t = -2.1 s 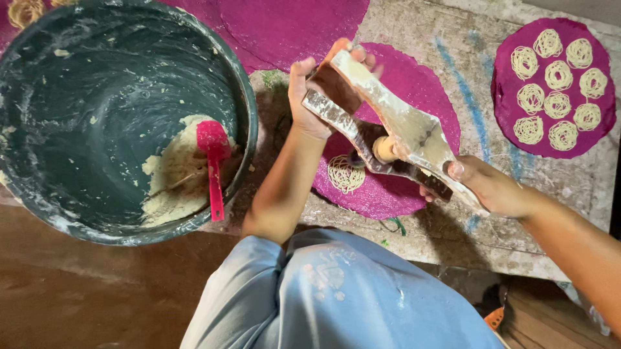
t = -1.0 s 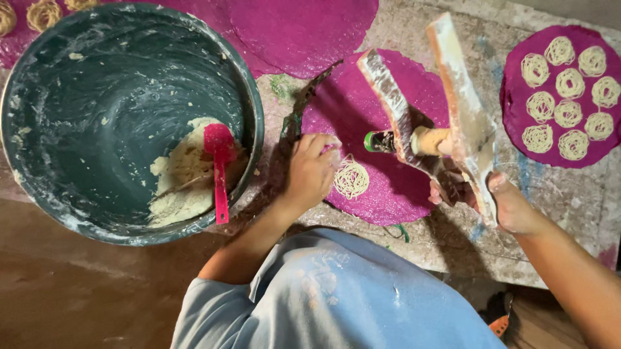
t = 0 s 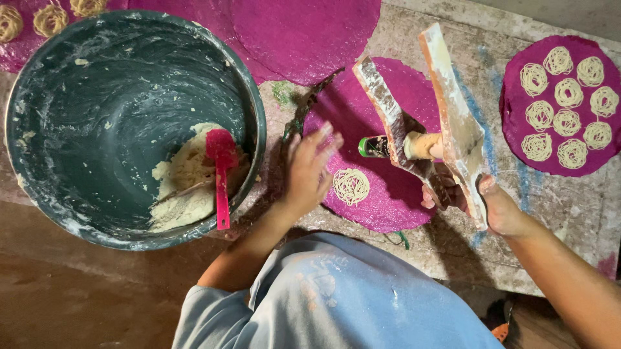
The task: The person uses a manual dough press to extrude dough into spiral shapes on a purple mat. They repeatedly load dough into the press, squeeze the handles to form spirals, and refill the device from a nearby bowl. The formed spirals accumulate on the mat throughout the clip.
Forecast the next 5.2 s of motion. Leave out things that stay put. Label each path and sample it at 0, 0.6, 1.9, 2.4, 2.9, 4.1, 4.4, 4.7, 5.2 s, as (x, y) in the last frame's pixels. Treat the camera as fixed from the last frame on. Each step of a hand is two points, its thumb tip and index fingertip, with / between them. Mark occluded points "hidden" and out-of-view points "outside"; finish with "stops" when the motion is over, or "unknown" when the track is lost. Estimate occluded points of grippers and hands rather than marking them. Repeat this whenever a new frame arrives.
wooden press plunger with handles: (458, 136) (379, 115) (384, 92) (493, 112) (502, 150) (379, 142) (383, 148) (381, 138) (403, 128)
dough press barrel with dark handles: (402, 143) (348, 137) (356, 108) (437, 114) (450, 150) (356, 155) (363, 163) (358, 153) (378, 144)
left hand: (332, 163)/(340, 135) (278, 55)/(301, 52) (310, 111)/(319, 103) (311, 107)/(314, 85) (307, 165)/(294, 146) (294, 80)/(313, 89) (299, 91)/(317, 100) (316, 89)/(345, 98) (322, 137)/(330, 116)
right hand: (491, 178)/(437, 165) (417, 141)/(399, 169) (420, 117)/(403, 134) (516, 160)/(449, 143) (520, 200)/(465, 180) (407, 168)/(410, 189) (417, 170)/(421, 192) (409, 164)/(406, 182) (434, 161)/(420, 181)

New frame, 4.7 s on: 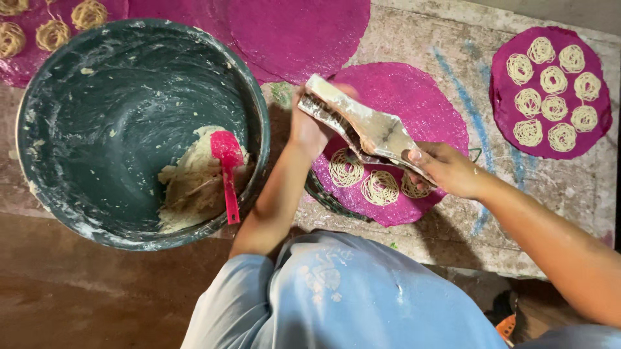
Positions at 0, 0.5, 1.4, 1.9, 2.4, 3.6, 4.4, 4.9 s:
wooden press plunger with handles: (380, 130) (400, 120) (414, 115) (425, 110) (434, 109) (457, 127) (482, 94) (330, 288)
dough press barrel with dark handles: (359, 145) (377, 137) (392, 129) (404, 122) (411, 120) (436, 140) (460, 107) (270, 208)
left hand: (315, 86)/(343, 94) (323, 131)/(330, 113) (340, 53)/(363, 69) (354, 50)/(388, 57) (358, 126)/(359, 113) (392, 60)/(407, 77) (406, 114)/(390, 117) (314, 230)/(325, 204)
right hand: (409, 152)/(407, 171) (432, 149)/(420, 171) (437, 140)/(435, 161) (449, 134)/(447, 150) (462, 135)/(454, 136) (486, 144)/(478, 151) (502, 126)/(489, 130) (390, 276)/(387, 198)

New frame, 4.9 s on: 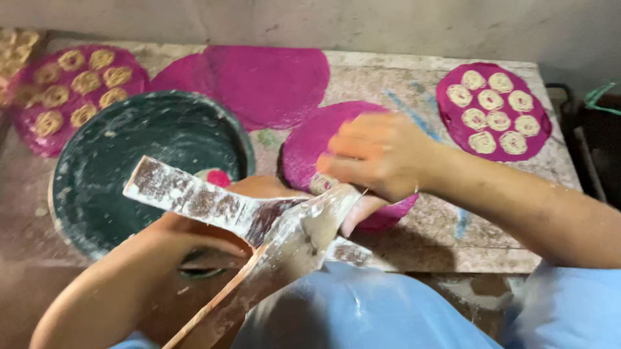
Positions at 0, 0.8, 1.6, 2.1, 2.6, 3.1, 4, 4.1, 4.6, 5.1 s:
wooden press plunger with handles: (296, 242) (158, 162) (90, 155) (60, 139) (160, 165) (68, 103) (166, 150) (163, 152) (135, 143) (66, 118)
dough press barrel with dark handles: (257, 218) (157, 217) (90, 221) (64, 205) (126, 212) (84, 181) (124, 204) (126, 207) (109, 201) (83, 182)
flat wooden dough stick: hidden hidden (195, 207) (182, 221) (115, 210) (90, 192) (114, 201) (104, 210) (99, 201) (129, 195)
left hand: (297, 234)/(305, 211) (142, 235)/(165, 220) (112, 201)/(80, 183) (87, 191)/(47, 172) (152, 219)/(140, 187) (102, 173)/(66, 146) (156, 211)/(134, 171) (151, 218)/(136, 181) (110, 195)/(111, 167) (98, 194)/(38, 158)
right hand: (342, 225)/(329, 166) (180, 137)/(158, 121) (222, 209)/(217, 202) (215, 211)/(215, 210) (146, 217)/(138, 206) (134, 203)/(111, 181) (145, 204)/(145, 196) (142, 206)/(140, 200) (143, 200)/(128, 189) (162, 204)/(151, 190)

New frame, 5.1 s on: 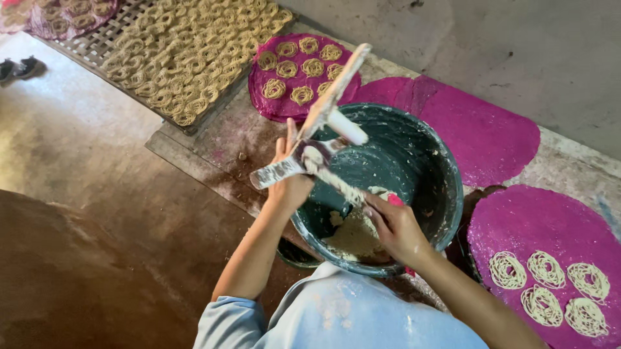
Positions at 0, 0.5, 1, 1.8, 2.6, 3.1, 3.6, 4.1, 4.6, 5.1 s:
wooden press plunger with handles: (330, 105) (536, 219) (567, 347) outside (618, 323) (573, 277) (576, 278) (564, 271) (604, 267) (596, 249)
dough press barrel with dark handles: (309, 158) (437, 252) (482, 296) outside (551, 316) (527, 275) (532, 275) (528, 265) (555, 257) (560, 252)
round purple mat: (548, 267) (548, 267) (548, 267) (525, 261) (572, 274) stops
flat wooden dough stick: (344, 189) (354, 215) (362, 240) stops
left hand: (311, 172)/(294, 125) (427, 276)/(449, 249) (497, 329)/(520, 313) (471, 205)/(468, 194) (533, 211)/(579, 219) (502, 191)/(524, 193) (499, 185)/(519, 194) (492, 197)/(515, 214) (521, 254)/(520, 223) (530, 167)/(543, 177)
right hand: (369, 211)/(366, 194) (588, 234)/(558, 171) outside/(586, 326) outside outside (602, 324)/(557, 342) (602, 322)/(570, 348) (612, 313)/(573, 318) outside/(581, 316) (620, 286)/(594, 313)

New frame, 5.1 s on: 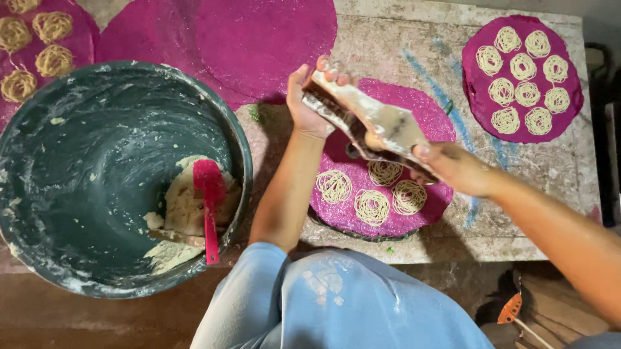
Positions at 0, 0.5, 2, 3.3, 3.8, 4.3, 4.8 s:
wooden press plunger with handles: (390, 126) (382, 123) (406, 99) (426, 71) (511, 136) (429, 158) (363, 159)
dough press barrel with dark handles: (365, 143) (360, 139) (385, 110) (404, 84) (473, 139) (400, 168) (345, 174)
round purple mat: (382, 158) (382, 158) (382, 158) (382, 158) (378, 164) (389, 170) (389, 170)
left hand: (302, 67)/(318, 73) (298, 63)/(312, 70) (330, 29)/(347, 43) (361, 75)/(365, 60) (306, 126)/(310, 115) (321, 200)/(296, 179) (274, 108)/(295, 122)
right hand: (418, 150)/(415, 177) (411, 143)/(413, 173) (428, 121)/(430, 144) (448, 95)/(437, 115) (523, 185)/(469, 164) (463, 200)/(423, 207) (389, 171)/(393, 188)

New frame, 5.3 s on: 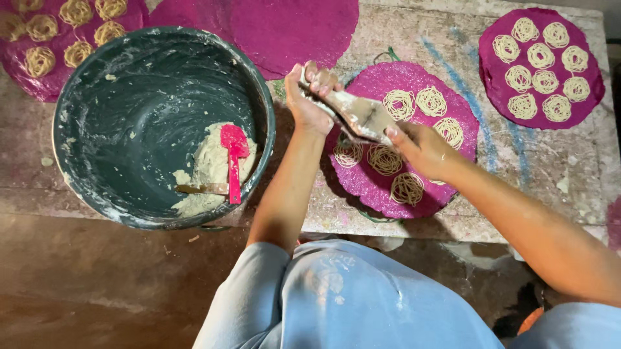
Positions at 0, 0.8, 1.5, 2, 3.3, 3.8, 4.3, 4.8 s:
wooden press plunger with handles: (365, 116) (371, 101) (239, 220) (173, 199) (104, 108) (73, 78) (178, 113) (96, 57)
dough press barrel with dark handles: (351, 131) (358, 116) (149, 236) (14, 174) (104, 189) (85, 158) (145, 165) (90, 139)
flat wooden dough stick: (204, 189) (204, 189) hidden hidden (215, 173) (166, 169) (105, 168) (91, 132)
left hand: (298, 64)/(308, 83) (320, 96)/(338, 106) (226, 264)/(278, 217) (59, 194)/(76, 146) (132, 166)/(100, 145) (114, 152)/(75, 122) (167, 168)/(149, 137) (126, 133)/(109, 114)
right hand: (391, 131)/(391, 131) (398, 116)/(398, 127) (273, 177)/(247, 107) (233, 177)/(230, 139) (249, 183)/(233, 175) (224, 158)/(219, 155) (166, 171)/(144, 167) (193, 152)/(145, 130)

